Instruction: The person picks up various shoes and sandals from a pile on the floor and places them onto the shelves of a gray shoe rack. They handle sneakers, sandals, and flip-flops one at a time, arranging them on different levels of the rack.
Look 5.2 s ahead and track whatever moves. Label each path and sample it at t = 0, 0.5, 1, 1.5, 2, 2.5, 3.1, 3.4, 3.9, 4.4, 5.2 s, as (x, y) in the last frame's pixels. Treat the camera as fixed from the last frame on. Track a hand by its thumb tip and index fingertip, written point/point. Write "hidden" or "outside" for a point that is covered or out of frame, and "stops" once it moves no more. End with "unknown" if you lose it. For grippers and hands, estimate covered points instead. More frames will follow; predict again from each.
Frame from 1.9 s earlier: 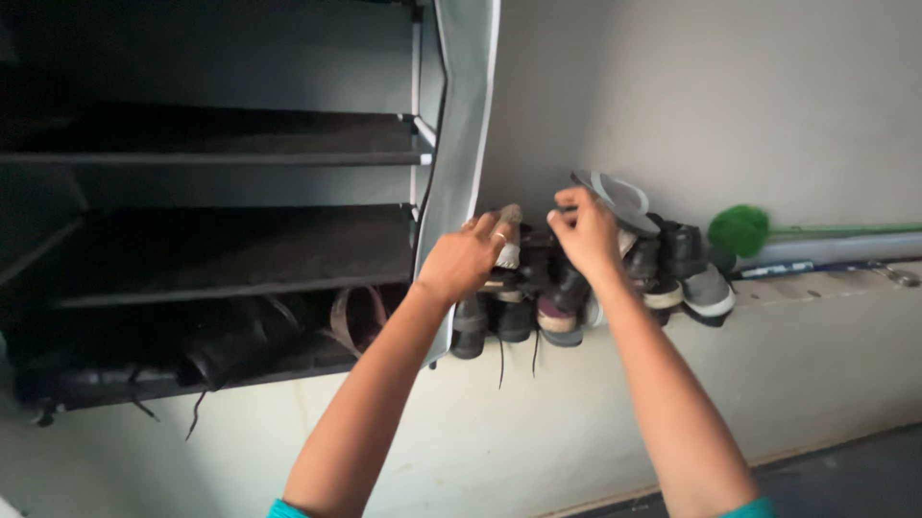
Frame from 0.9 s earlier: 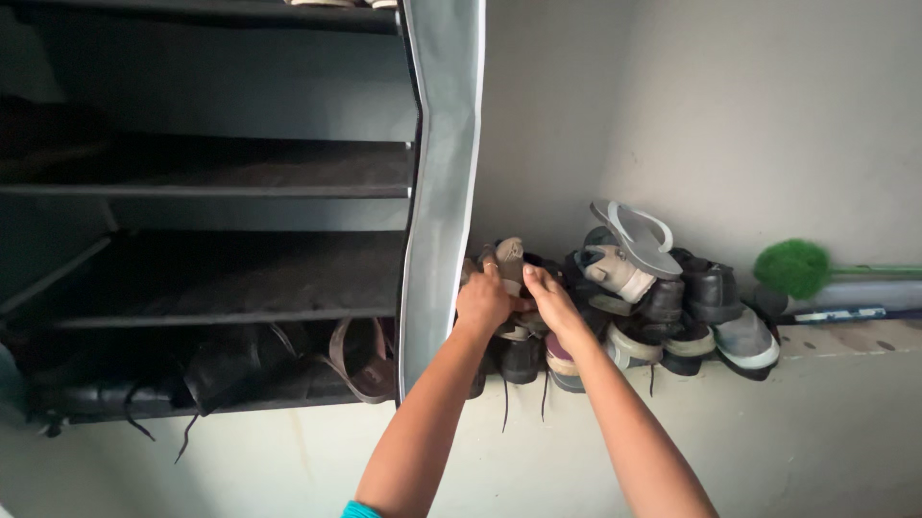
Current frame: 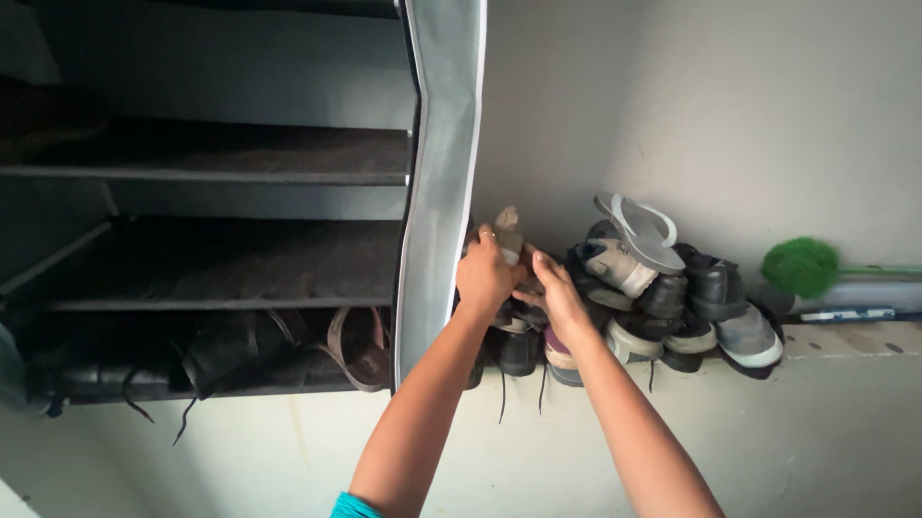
beige and blue sneaker: (504, 239) (533, 220) (559, 185) (436, 109) (230, 108) (237, 144) (315, 118) (338, 127) (362, 145) (377, 145) (379, 144)
left hand: (522, 271)/(487, 228) (553, 267)/(515, 199) (563, 271)/(546, 171) (442, 253)/(378, 120) (236, 253)/(68, 98) (218, 213)/(110, 106) (331, 166)/(259, 100) (355, 167)/(292, 110) (358, 158)/(323, 122) (354, 157)/(333, 122) (357, 154)/(323, 117)
right hand: (540, 253)/(525, 247) (569, 235)/(555, 229) (587, 215)/(609, 185) (451, 184)/(508, 120) (228, 166)/(294, 93) (225, 179)/(250, 109) (371, 149)/(377, 122) (392, 149)/(396, 127) (378, 135)/(391, 124) (375, 147)/(393, 123) (387, 143)/(388, 120)

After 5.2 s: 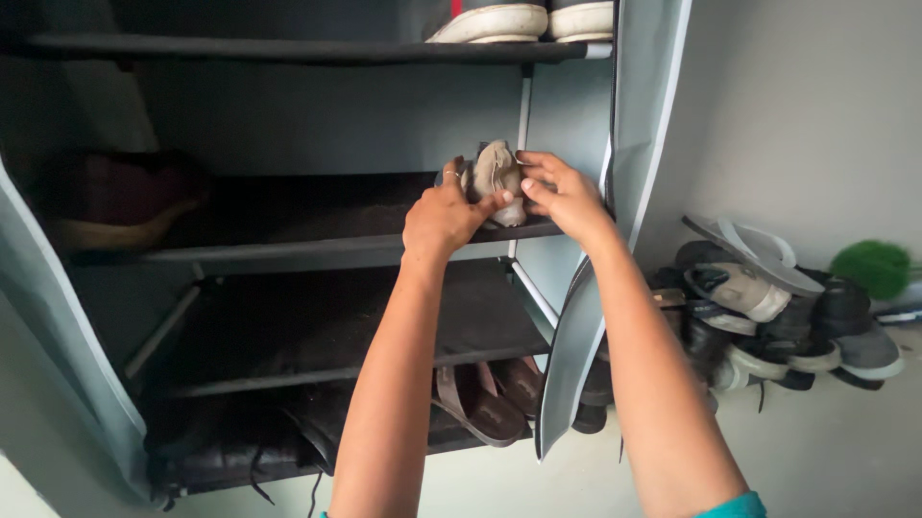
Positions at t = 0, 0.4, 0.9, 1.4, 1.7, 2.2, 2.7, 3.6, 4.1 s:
beige and blue sneaker: (493, 180) (491, 183) (478, 179) (471, 164) (469, 174) stops
beige and blue sneaker: (738, 288) (738, 288) (738, 288) (738, 288) (738, 288) (738, 288) (743, 286) (745, 278) (756, 226)
gray flip-flop with white straps: (753, 253) (753, 253) (753, 253) (753, 253) (753, 253) (753, 253) (770, 245) (783, 256) (799, 261)
left hand: (514, 197)/(454, 158) (506, 199)/(455, 160) (491, 182)/(461, 156) (536, 200)/(522, 178) (697, 215)/(693, 182) (787, 286)/(763, 260) (748, 295)/(691, 274) (762, 272)/(702, 266) (775, 248)/(723, 219)
right hand: (527, 181)/(520, 156) (528, 184)/(519, 158) (530, 186)/(519, 164) (623, 217)/(593, 201) (723, 220)/(686, 214) (813, 286)/(804, 261) (817, 298)/(805, 265) (852, 293)/(815, 257) (814, 300)/(815, 256)

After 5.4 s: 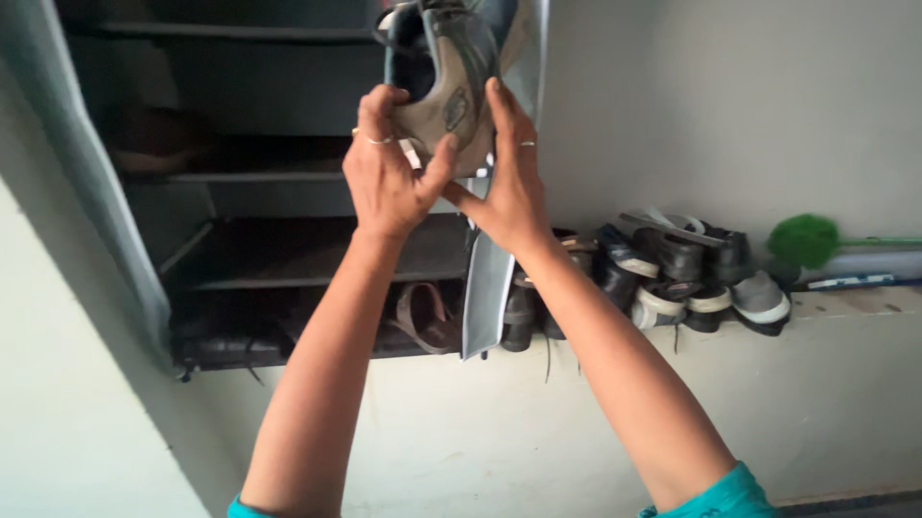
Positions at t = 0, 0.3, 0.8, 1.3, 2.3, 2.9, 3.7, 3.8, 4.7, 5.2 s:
beige and blue sneaker: (420, 140) (420, 140) (420, 140) (435, 134) (445, 141) (444, 147) (442, 146) (442, 145) (423, 139) (428, 139)
beige and blue sneaker: (439, 83) (371, 110) (429, 124) (460, 120) (471, 132) (463, 138) stops
left hand: (455, 138)/(396, 88) (377, 148)/(316, 97) (451, 161)/(416, 114) (408, 147)/(388, 105) (443, 170)/(402, 102) (447, 173)/(407, 117) (447, 170)/(406, 114) (447, 166)/(407, 115) (436, 162)/(399, 114) (442, 156)/(403, 113)
right hand: (436, 186)/(499, 86) (366, 209)/(414, 114) (420, 176)/(454, 102) (450, 152)/(477, 96) (458, 149)/(482, 110) (450, 150)/(466, 116) (450, 148)/(466, 108) (447, 147)/(467, 103) stops

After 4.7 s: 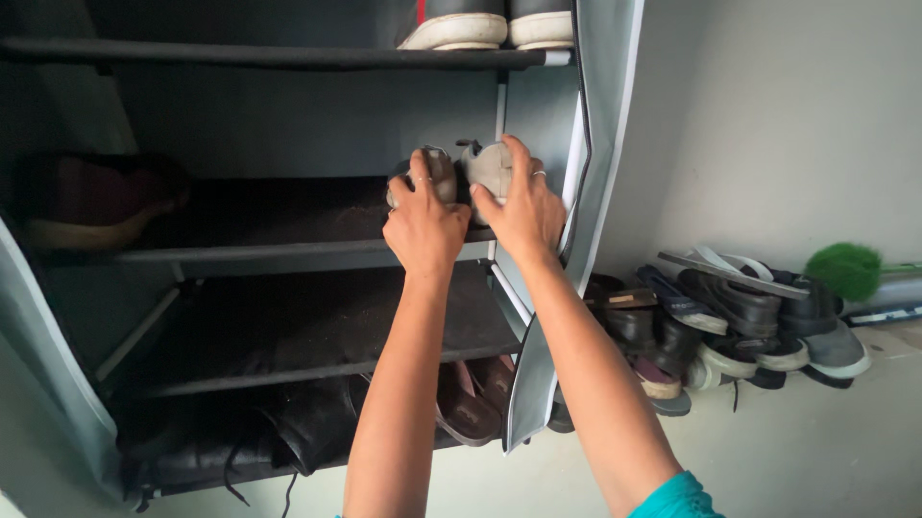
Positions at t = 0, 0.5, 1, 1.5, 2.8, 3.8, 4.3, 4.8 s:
beige and blue sneaker: (432, 176) (442, 177) (440, 173) (447, 187) stops
beige and blue sneaker: (490, 176) (489, 175) (495, 180) (519, 186) stops
black flip-flop: (622, 294) (622, 294) (622, 294) hidden (645, 296) (652, 283) (678, 271) (744, 273)
left hand: (462, 211)/(413, 150) (474, 205)/(421, 149) (460, 205)/(425, 154) (531, 212)/(512, 157) (641, 302)/(620, 281) (658, 288)/(647, 287) (702, 311)/(693, 292) (750, 353)/(746, 323)
right hand: (477, 190)/(510, 135) (472, 190)/(509, 135) (485, 212)/(517, 148) (565, 227)/(553, 190) (671, 291)/(663, 292) (672, 273)/(652, 281) (693, 279)/(690, 279) (747, 306)/(747, 277)

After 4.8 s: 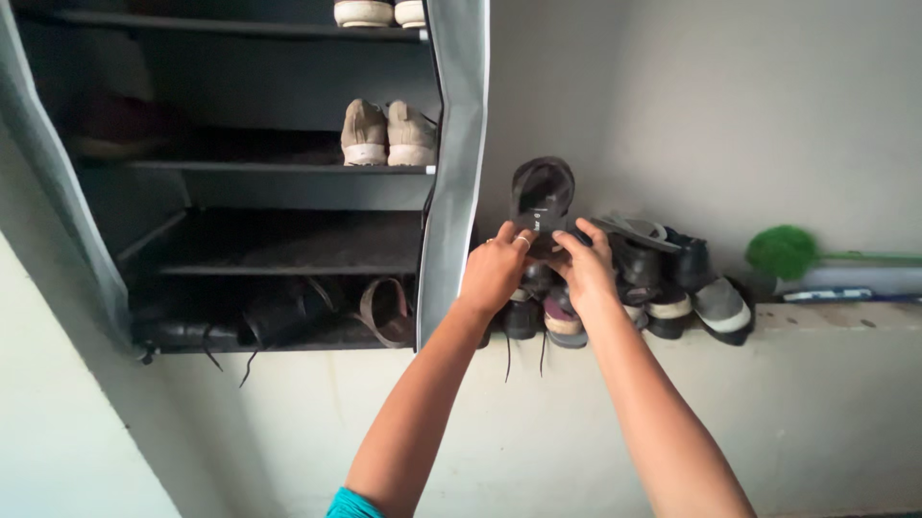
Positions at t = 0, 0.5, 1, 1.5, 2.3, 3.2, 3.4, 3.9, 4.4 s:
black flip-flop: (542, 204) (492, 214) (370, 245) (308, 265) (264, 245) (196, 233) (195, 232) (200, 232) (208, 235)
left hand: (532, 259)/(530, 237) (467, 296)/(472, 269) (362, 355)/(352, 336) (294, 359)/(294, 331) (268, 298)/(260, 280) (190, 275)/(184, 256) (193, 270)/(184, 253) (203, 265)/(207, 271) (214, 262)/(205, 267)
right hand: (560, 236)/(578, 219) (511, 267)/(542, 237) (408, 308)/(435, 278) (347, 315)/(371, 290) (293, 277)/(305, 263) (217, 273)/(222, 252) (209, 272)/(217, 248) (216, 268)/(234, 247) (218, 266)/(224, 245)

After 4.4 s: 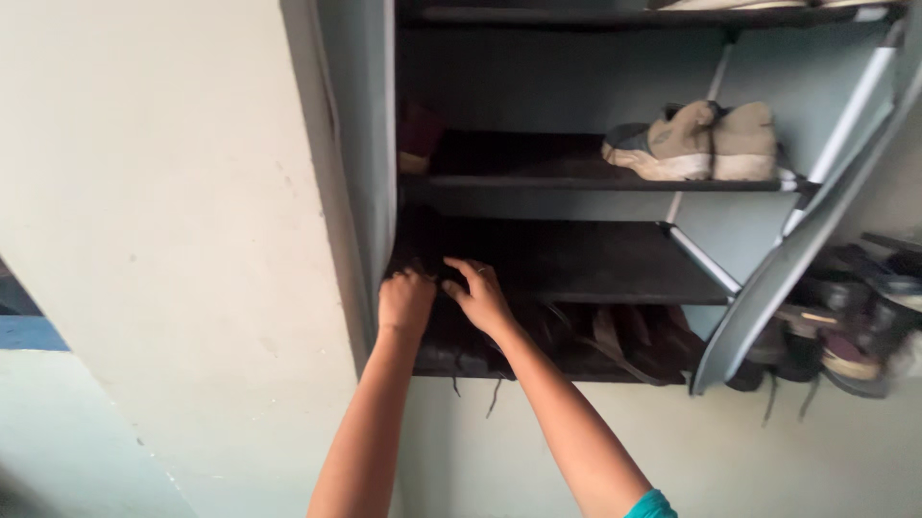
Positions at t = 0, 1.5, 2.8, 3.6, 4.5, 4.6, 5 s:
black flip-flop: (811, 311) (811, 311) (774, 307) (881, 263) (900, 313) (863, 320) (664, 319)
left hand: (428, 278)/(415, 282) (814, 302)/(822, 295) (791, 323)/(792, 315) (899, 328)/(907, 306) (907, 428)/outside (879, 438)/(893, 418) (680, 423)/(686, 404)
right hand: (446, 286)/(450, 260) (898, 302)/(879, 293) (808, 300)/(789, 306) outside/(902, 299) outside outside/(913, 372) (717, 385)/(711, 363)

